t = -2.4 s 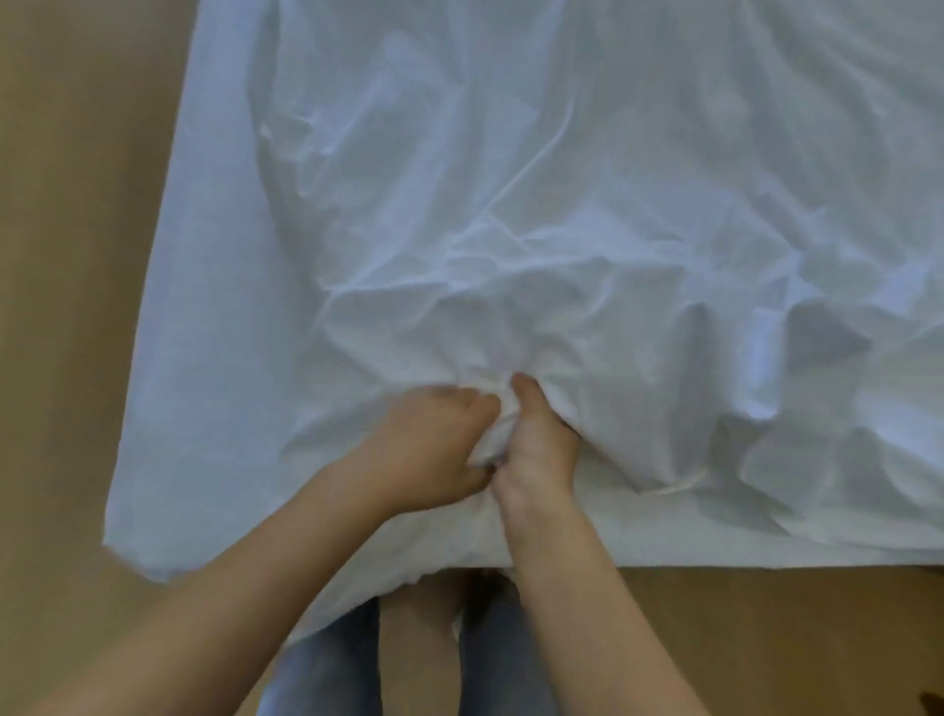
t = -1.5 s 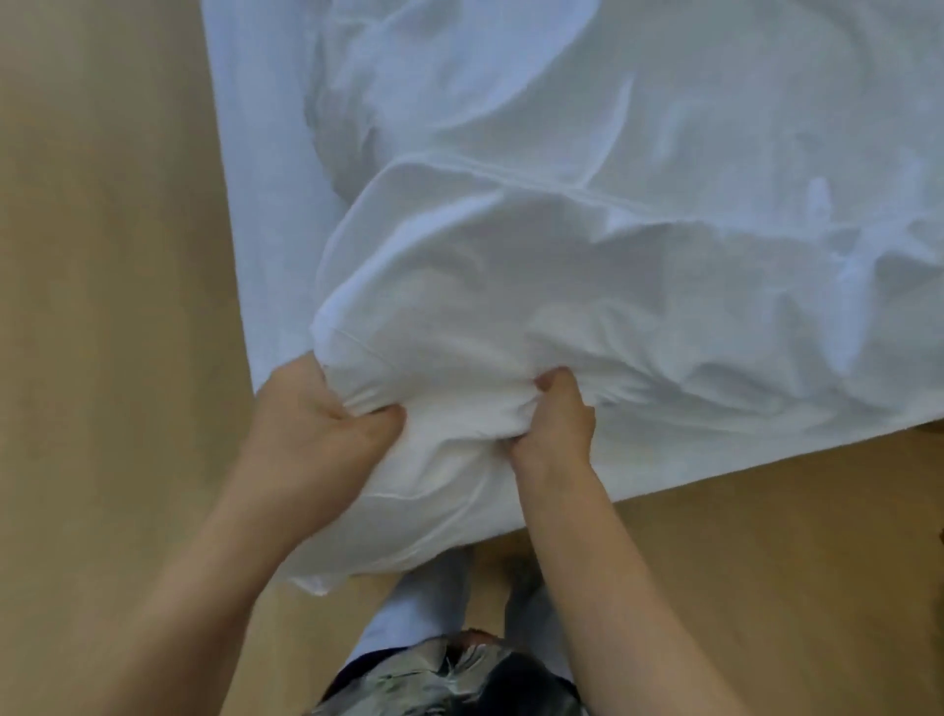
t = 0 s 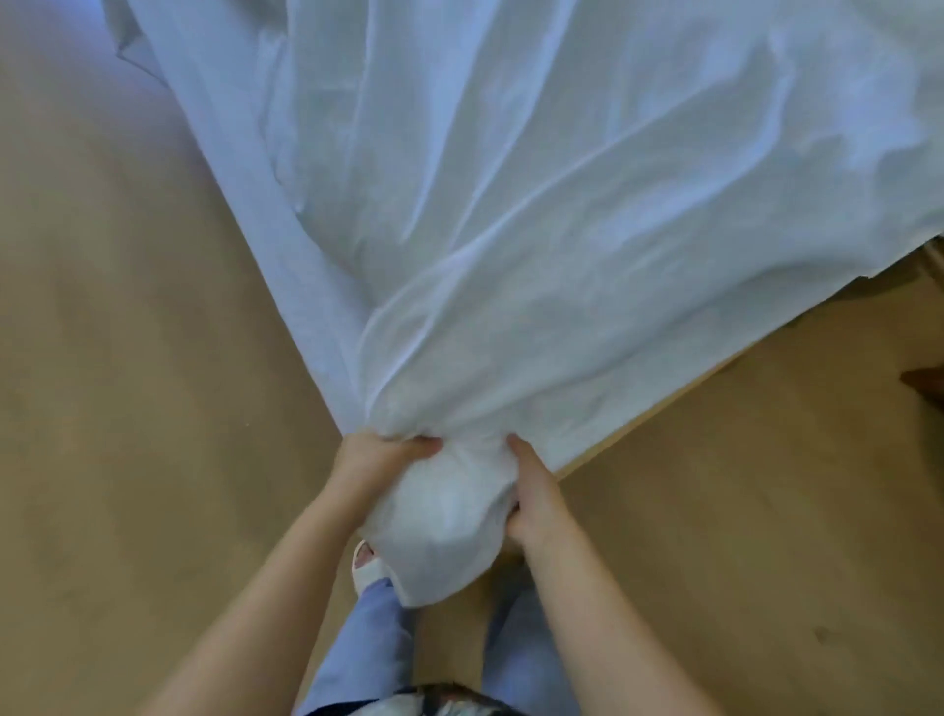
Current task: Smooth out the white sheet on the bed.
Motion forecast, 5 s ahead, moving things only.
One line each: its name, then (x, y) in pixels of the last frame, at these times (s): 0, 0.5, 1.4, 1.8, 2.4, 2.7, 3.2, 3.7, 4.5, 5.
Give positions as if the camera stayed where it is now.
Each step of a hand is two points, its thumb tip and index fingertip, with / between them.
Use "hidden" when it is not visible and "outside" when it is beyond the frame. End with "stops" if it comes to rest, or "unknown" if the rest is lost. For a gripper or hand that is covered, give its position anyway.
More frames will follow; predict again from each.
white duvet in a white cover sheet: (561, 207) (523, 270) (473, 258) (455, 261) (484, 190) (524, 130) (497, 94) outside (480, 23) outside
left hand: (454, 439)/(418, 427) (424, 410)/(422, 416) (362, 465)/(353, 459) (344, 372)/(369, 386) (382, 232)/(366, 209) (504, 253)/(513, 244) (328, 67)/(320, 103) outside (355, 18)/(374, 24) outside/(252, 12)
right hand: (494, 424)/(485, 441) (512, 387)/(517, 409) (439, 403)/(480, 383) (370, 381)/(412, 352) (446, 288)/(457, 261) (400, 179)/(409, 110) (502, 150)/(510, 129) (453, 63)/outside (467, 85)/(503, 45) (363, 60)/(399, 34)

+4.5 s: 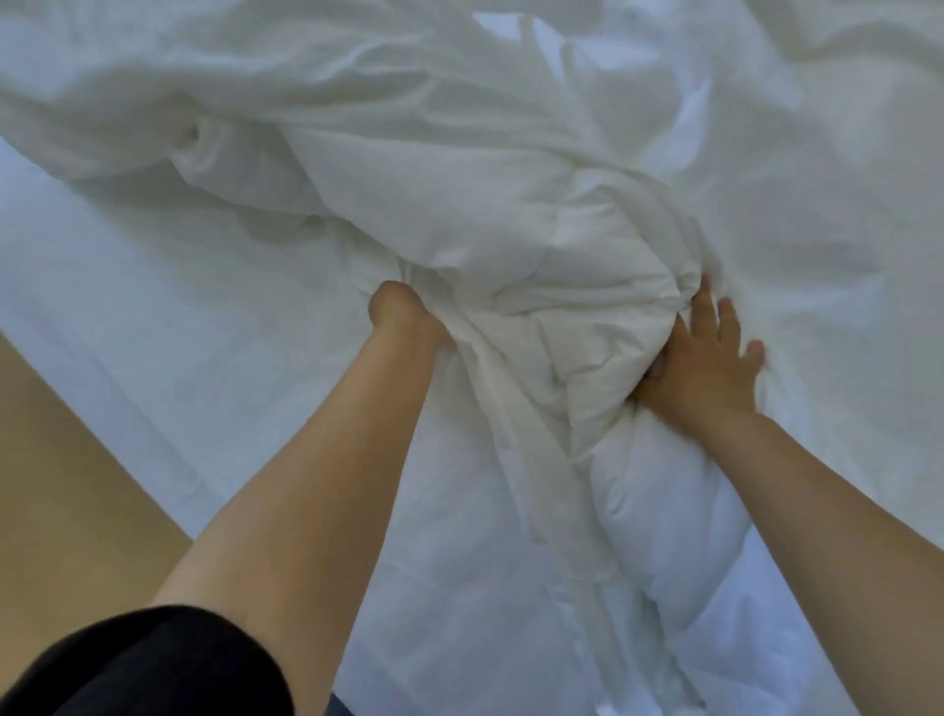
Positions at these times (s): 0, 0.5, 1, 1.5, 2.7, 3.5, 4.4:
white duvet in a white cover sheet: (634, 266) (503, 261) (430, 303) (364, 366) (410, 428) (533, 603) outside
left hand: (406, 284)/(428, 269) (196, 400)/(267, 408) (231, 384)/(304, 385) (115, 547)/(166, 532) (279, 518)/(258, 478) outside/(251, 715) outside
right hand: (624, 360)/(667, 281) (501, 447)/(535, 361) (363, 494)/(459, 391) (406, 553)/(368, 452) (368, 628)/(386, 569) outside outside

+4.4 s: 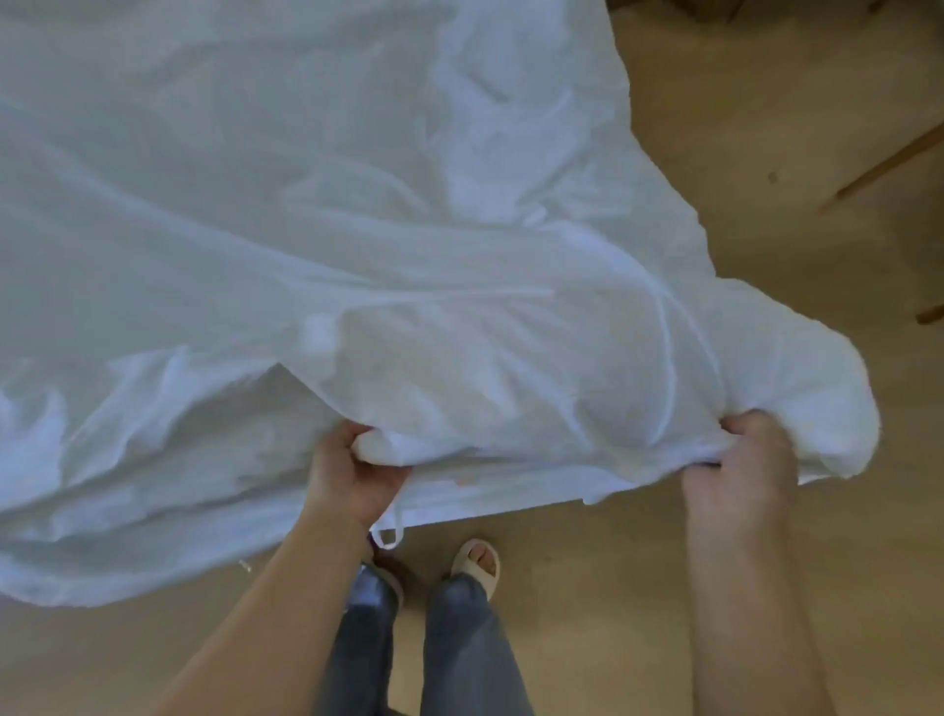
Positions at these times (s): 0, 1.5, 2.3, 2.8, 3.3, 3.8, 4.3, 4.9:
white duvet in a white cover sheet: (383, 281) (442, 324) (443, 321) (523, 248) (515, 220) (523, 182) (568, 149) (496, 192)
left hand: (399, 399)/(403, 382) (454, 465)/(468, 457) (615, 477)/(606, 491) (658, 282)/(655, 288) (662, 213)/(643, 227) (656, 202)/(629, 203) (657, 207)/(628, 186) (604, 254)/(592, 266)
right hand: (646, 425)/(674, 415) (706, 513)/(690, 500) (695, 461)/(713, 452) (694, 286)/(679, 297) (635, 282)/(618, 292) (632, 242)/(623, 250) (802, 156)/(808, 166) (642, 236)/(643, 247)

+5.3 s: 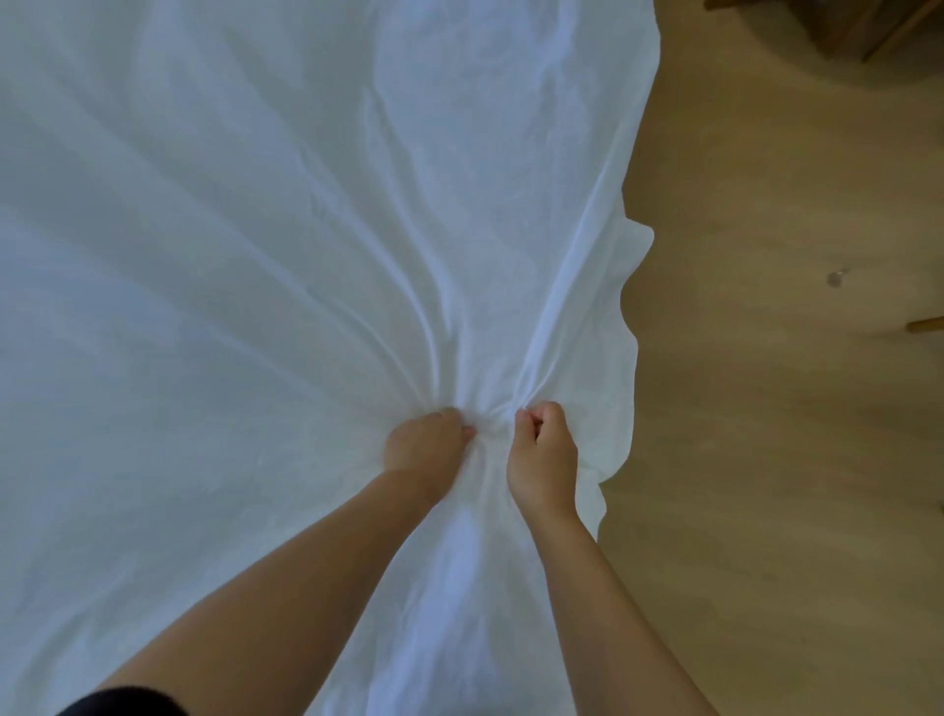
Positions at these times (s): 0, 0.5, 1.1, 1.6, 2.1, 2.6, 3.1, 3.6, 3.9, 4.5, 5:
white duvet in a white cover sheet: (317, 325) (371, 356) (326, 354) (298, 339) (382, 413) (407, 390) (435, 160) (452, 95) (506, 36) (447, 85) (471, 108)
left hand: (470, 414)/(448, 418) (514, 383)/(515, 336) (469, 333)/(480, 359) (405, 351)/(386, 353) (530, 437)/(497, 382) (546, 444)/(538, 433) (597, 135)/(552, 91) (580, 120)/(560, 131) (631, 48)/(624, 62) (482, 98)/(469, 129) (579, 139)/(558, 133)
right hand: (525, 407)/(518, 419) (539, 420)/(535, 430) (583, 427)/(569, 441) (492, 472)/(511, 443) (561, 402)/(562, 410) (594, 415)/(601, 387) (629, 112)/(622, 133) (640, 96)/(673, 95) outside (594, 55)/(626, 73) (633, 115)/(635, 110)

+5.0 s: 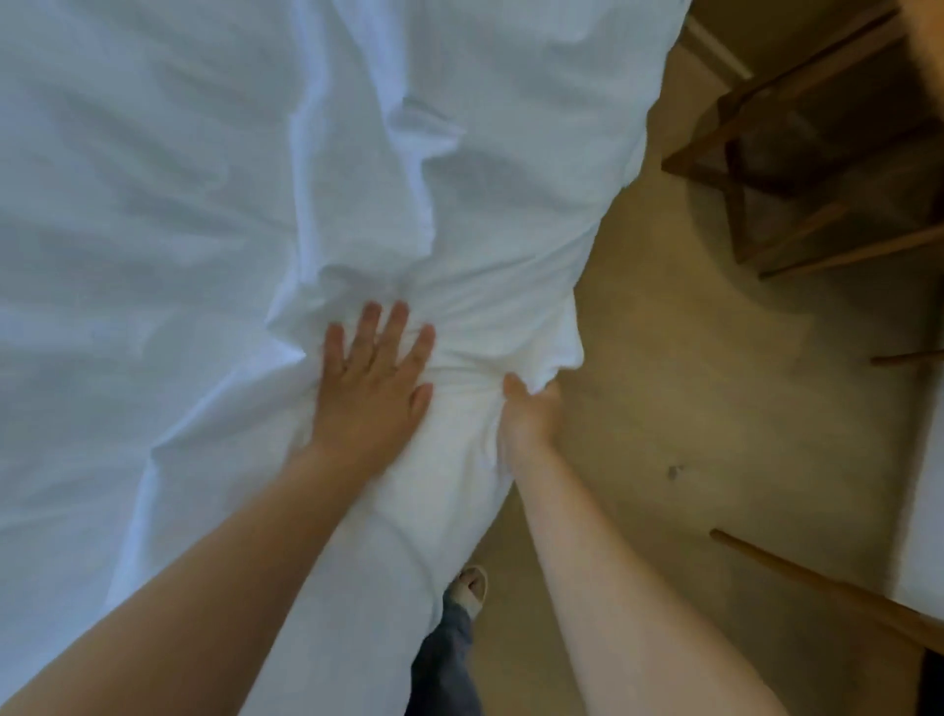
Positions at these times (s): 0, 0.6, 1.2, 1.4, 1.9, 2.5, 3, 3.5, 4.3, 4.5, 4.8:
white duvet in a white cover sheet: (302, 288) (378, 68) outside outside outside outside outside outside outside outside outside
left hand: (425, 393)/(415, 351) (551, 136)/(538, 63) (595, 84)/(574, 107) outside (543, 16)/(504, 23) outside outside outside outside outside outside
right hand: (506, 373)/(513, 359) (632, 206)/(632, 211) (691, 105)/(672, 107) (770, 13)/(771, 15) (609, 99)/(609, 75) (661, 63)/(651, 62) outside outside outside outside outside

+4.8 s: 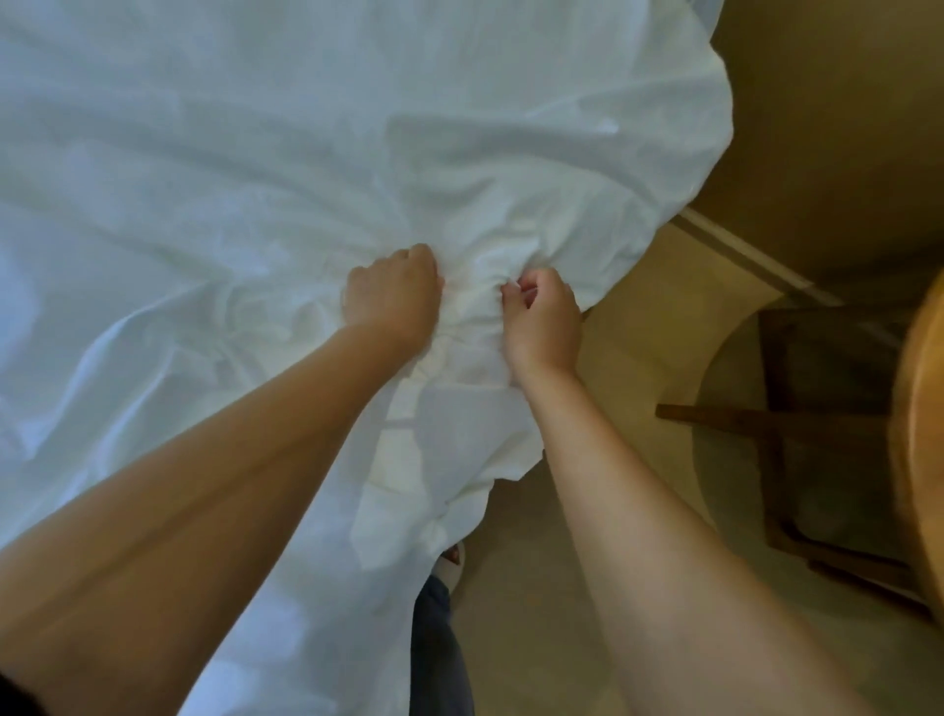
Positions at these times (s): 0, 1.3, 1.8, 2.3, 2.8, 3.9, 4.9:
white duvet in a white cover sheet: (310, 258) (342, 51) outside outside outside outside outside
left hand: (428, 263)/(419, 267) (493, 86)/(469, 90) outside outside outside outside outside
right hand: (508, 278)/(514, 286) outside/(578, 7) outside outside outside outside outside

